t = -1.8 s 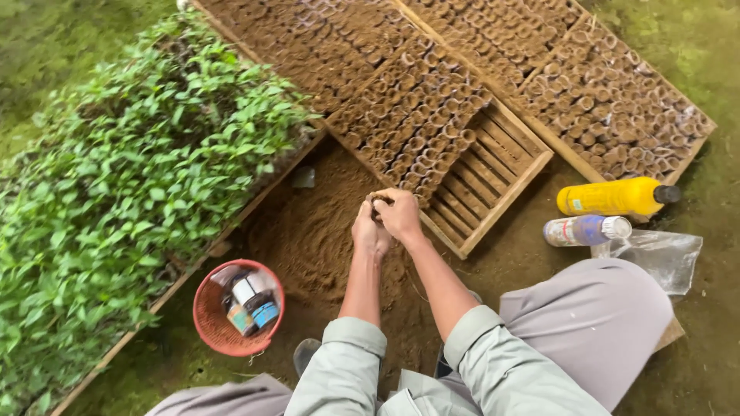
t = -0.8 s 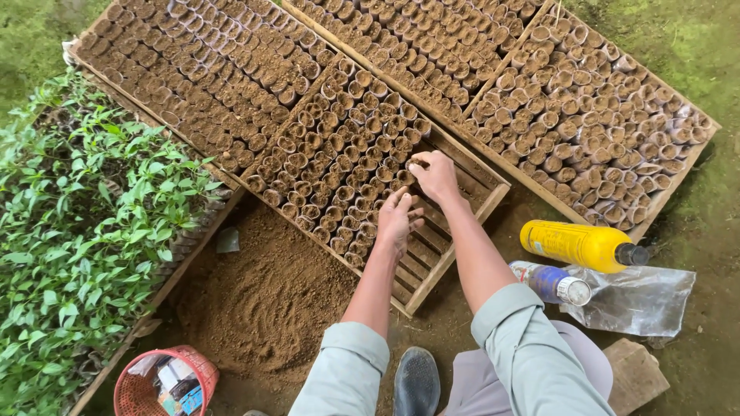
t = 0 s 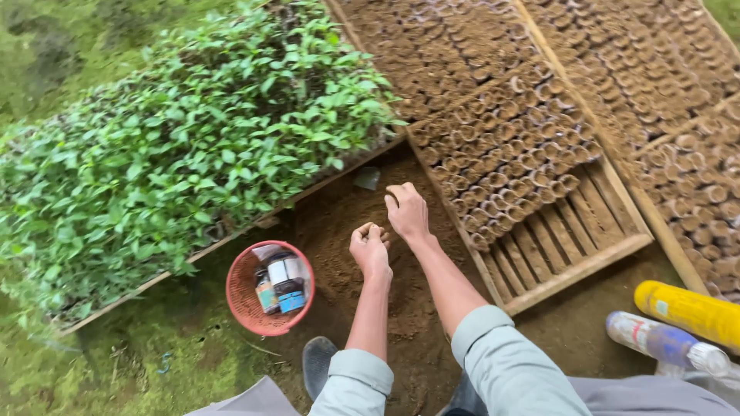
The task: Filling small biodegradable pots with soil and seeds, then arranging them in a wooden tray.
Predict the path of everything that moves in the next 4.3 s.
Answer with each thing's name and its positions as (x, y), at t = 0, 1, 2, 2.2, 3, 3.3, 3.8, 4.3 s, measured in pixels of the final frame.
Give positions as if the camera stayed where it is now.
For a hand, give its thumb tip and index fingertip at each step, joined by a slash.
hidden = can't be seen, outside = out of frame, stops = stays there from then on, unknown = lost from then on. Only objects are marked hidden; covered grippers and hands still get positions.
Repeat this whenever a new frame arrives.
small translucent plastic pot sleeve: (367, 178) (361, 231) (350, 260) (350, 259) (359, 262) (355, 261) (325, 253) (312, 244)
left hand: (375, 226)/(371, 225) (360, 230)/(353, 220) (347, 250)/(338, 243) (340, 263)/(338, 259) (356, 265)/(353, 262) (350, 263)/(352, 263) (326, 257)/(327, 255) (314, 249)/(314, 249)
right hand: (386, 198)/(386, 191) (372, 226)/(373, 229) (353, 260)/(354, 259) (359, 257)/(361, 256) (364, 259)/(364, 261) (360, 263)/(360, 264) (328, 215)/(346, 188) (289, 243)/(291, 216)

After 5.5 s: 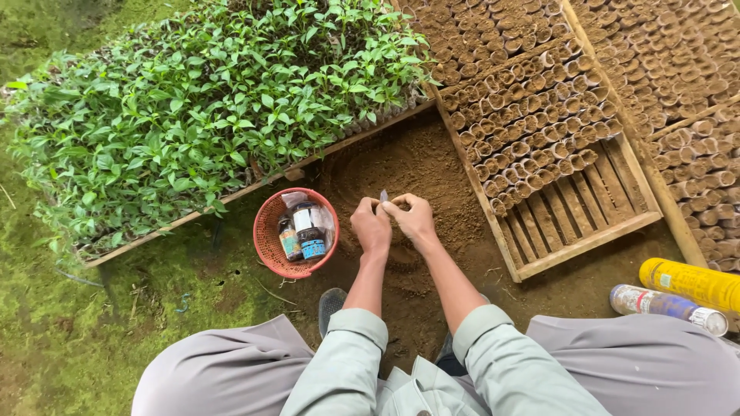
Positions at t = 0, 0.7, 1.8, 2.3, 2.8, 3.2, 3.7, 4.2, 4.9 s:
small translucent plastic pot sleeve: (384, 198) (390, 204) (395, 208) (394, 205) (393, 209) (391, 204) (391, 208) (388, 203) (389, 199)
left hand: (381, 206)/(382, 207) (388, 211)/(391, 210) (389, 212)/(389, 214) (391, 210)/(392, 212) (391, 211)/(392, 211) (381, 202)/(382, 207) (376, 203)/(382, 197) (375, 200)/(377, 192) (379, 196)/(381, 188)
right hand: (383, 208)/(390, 205) (391, 207)/(393, 209) (400, 203)/(397, 198) (400, 205)/(396, 198) (400, 209)/(403, 208) (396, 205)/(396, 201) (407, 210)/(413, 203) (383, 247)/(380, 233) (399, 190)/(395, 183)

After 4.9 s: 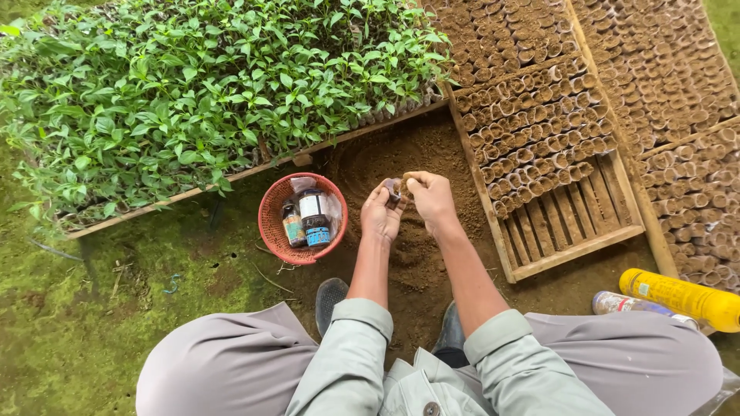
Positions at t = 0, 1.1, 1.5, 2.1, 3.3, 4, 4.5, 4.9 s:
right hand: (410, 180)/(405, 173) (392, 196)/(395, 186) (420, 174)/(418, 173) (405, 177)/(401, 170) (399, 187)/(399, 178) (387, 234)/(386, 215) (409, 186)/(409, 176) (406, 178)/(407, 169)

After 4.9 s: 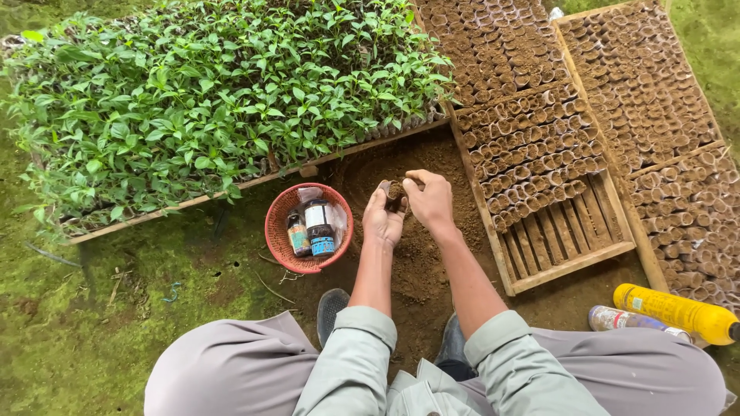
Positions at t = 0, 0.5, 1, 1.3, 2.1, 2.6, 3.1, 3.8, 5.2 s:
small translucent plastic pot sleeve: (394, 195) (403, 195) (432, 200) (465, 201) (576, 174) (573, 174) (581, 173) stops
left hand: (378, 188)/(381, 181) (388, 187)/(392, 181) (431, 190)/(436, 184) (482, 187)/(485, 183) (588, 192)/(584, 186) (579, 197)/(572, 194) (536, 208)/(533, 207) (381, 217)/(388, 220) (410, 189)/(409, 187)
right hand: (406, 183)/(406, 175) (401, 190)/(407, 182) (443, 192)/(447, 187) (481, 193)/(481, 185) (599, 168)/(598, 162) (591, 166)/(591, 162) (604, 181)/(608, 178) (397, 189)/(397, 185) (422, 191)/(423, 187)

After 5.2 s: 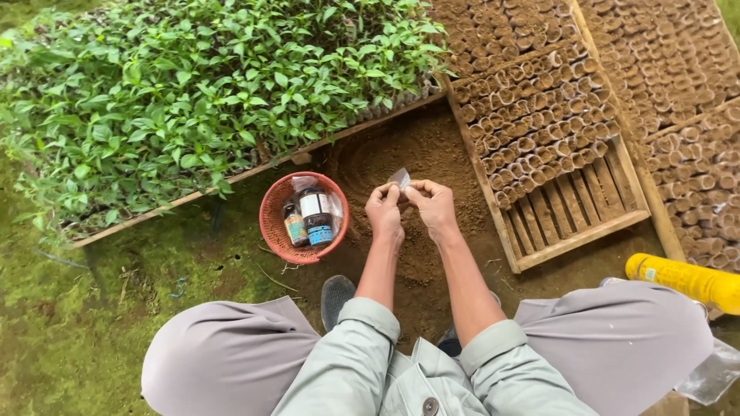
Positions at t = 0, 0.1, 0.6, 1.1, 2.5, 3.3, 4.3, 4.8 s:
small translucent plastic pot sleeve: (400, 180) (403, 184) (419, 183) (422, 187) (414, 195) (413, 192) (406, 191) (395, 191)
left hand: (396, 186)/(394, 184) (396, 187)/(395, 184) (398, 190)/(397, 190) (419, 192)/(421, 189) (411, 200)/(413, 197) (413, 196)/(413, 196) (401, 195)/(401, 196) (390, 198)/(393, 196)
right hand: (406, 188)/(407, 184) (410, 189)/(411, 186) (420, 191)/(424, 189) (424, 196)/(426, 195) (418, 199)/(415, 198) (417, 200)/(414, 195) (410, 200)/(410, 193) (396, 198)/(404, 176)

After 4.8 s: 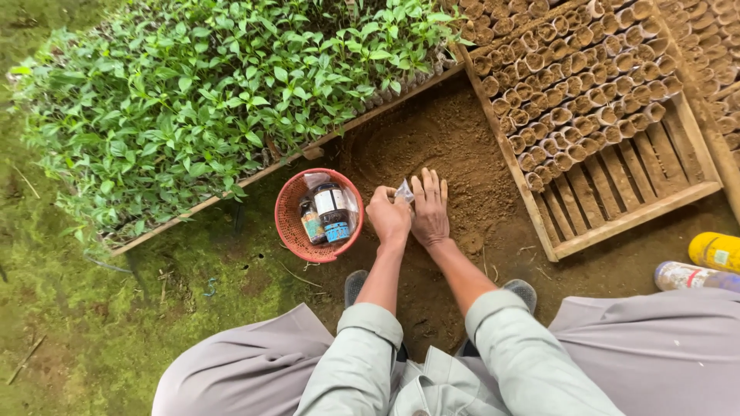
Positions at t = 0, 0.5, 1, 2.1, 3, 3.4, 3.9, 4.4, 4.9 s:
left hand: (399, 200)/(401, 198) (396, 193)/(396, 188) (402, 190)/(400, 190) (406, 193)/(408, 196) (408, 191)/(411, 192) (407, 188)/(409, 190) (399, 182)/(403, 176) (387, 181)/(398, 174) (383, 177)/(396, 170)
right hand: (408, 198)/(414, 174) (431, 180)/(429, 183) (411, 196)/(413, 193) (415, 192)/(412, 182) (425, 188)/(427, 181) (413, 185)/(415, 181) (415, 187)/(417, 184) (417, 218)/(419, 191) (424, 188)/(424, 179)

